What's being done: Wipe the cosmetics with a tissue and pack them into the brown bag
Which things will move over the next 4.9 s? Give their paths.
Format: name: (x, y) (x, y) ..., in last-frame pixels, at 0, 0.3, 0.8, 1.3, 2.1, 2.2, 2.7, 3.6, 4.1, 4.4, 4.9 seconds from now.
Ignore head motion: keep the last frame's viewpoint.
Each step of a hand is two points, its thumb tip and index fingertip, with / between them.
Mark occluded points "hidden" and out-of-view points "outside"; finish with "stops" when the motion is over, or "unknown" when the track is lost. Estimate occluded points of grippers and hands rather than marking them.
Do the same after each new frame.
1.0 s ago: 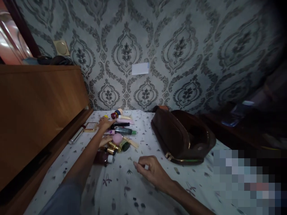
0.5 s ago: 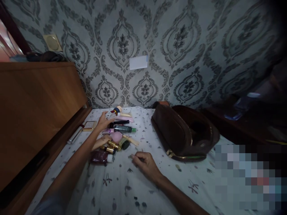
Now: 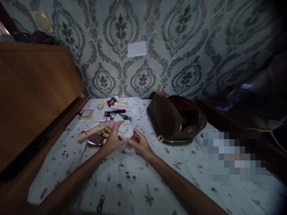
white tissue: (124, 129) (125, 133) (122, 133) (125, 136) (130, 140) (128, 139) (130, 142) (129, 144) (128, 142) (132, 144) (134, 143)
round pink compact: (126, 133) (127, 136) (129, 136) (131, 141) (135, 144) (136, 144) (137, 144) (139, 145) (135, 147) (136, 148) (141, 146)
left hand: (129, 138)/(123, 121) (128, 142)/(123, 124) (119, 133)/(119, 124) (122, 136)/(123, 135) (128, 141)/(132, 134) (125, 140)/(128, 135) (127, 143)/(130, 137) (127, 146)/(130, 145) (124, 141)/(127, 133) (126, 145)/(134, 140) (139, 161)/(141, 159)
right hand: (128, 139)/(127, 127) (129, 141)/(128, 127) (127, 142)/(128, 129) (131, 146)/(131, 134) (135, 149)/(135, 143) (136, 148)/(137, 143) (137, 144)/(135, 138) (140, 144)/(137, 135) (136, 151)/(132, 137) (135, 155)/(131, 141) (141, 145)/(135, 136)

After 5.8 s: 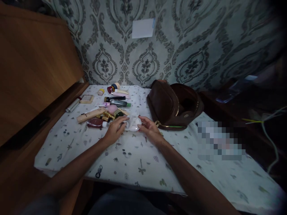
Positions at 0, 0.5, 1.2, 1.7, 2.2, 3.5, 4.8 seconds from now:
white tissue: (131, 124) (132, 126) (128, 129) (130, 131) (132, 131) (130, 128) (134, 133)
left hand: (126, 124)/(129, 120) (128, 126)/(133, 123) (128, 127)/(126, 130) (129, 130)/(128, 133) (131, 131)/(132, 133) (125, 124)/(129, 123) (128, 133)/(135, 138)
right hand: (137, 125)/(137, 118) (133, 131)/(132, 124) (131, 133)/(131, 125) (135, 132)/(133, 121) (136, 128)/(135, 117) (134, 137)/(131, 120) (133, 138)/(133, 120)

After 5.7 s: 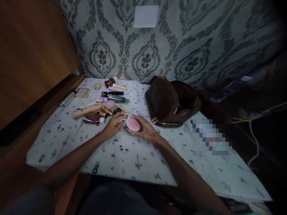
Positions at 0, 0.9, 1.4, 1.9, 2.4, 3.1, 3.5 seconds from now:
white tissue: (124, 122) (129, 122) (129, 122) (126, 120) (126, 127) (124, 126) (124, 129)
round pink compact: (133, 125) (137, 120) (134, 123) (133, 120) (138, 119) (133, 118) (135, 121)
left hand: (123, 121)/(128, 118) (129, 127)/(134, 116) (133, 132)/(130, 113) (133, 131)/(131, 125) (130, 126)/(127, 125) (130, 122)/(127, 119) (132, 124)/(130, 121)
right hand: (131, 134)/(131, 115) (141, 125)/(133, 118) (136, 125)/(132, 115) (132, 129)/(136, 114) (134, 124)/(137, 109) (131, 128)/(141, 107) (129, 130)/(136, 110)

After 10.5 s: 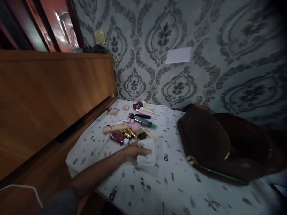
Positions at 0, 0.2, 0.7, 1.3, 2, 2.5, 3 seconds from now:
white tissue: (147, 153) (147, 154) hidden hidden (123, 108) (144, 152) (122, 133)
square gold makeup palette: (114, 112) (114, 112) (114, 112) (117, 111) (121, 111) (148, 158) (142, 157)

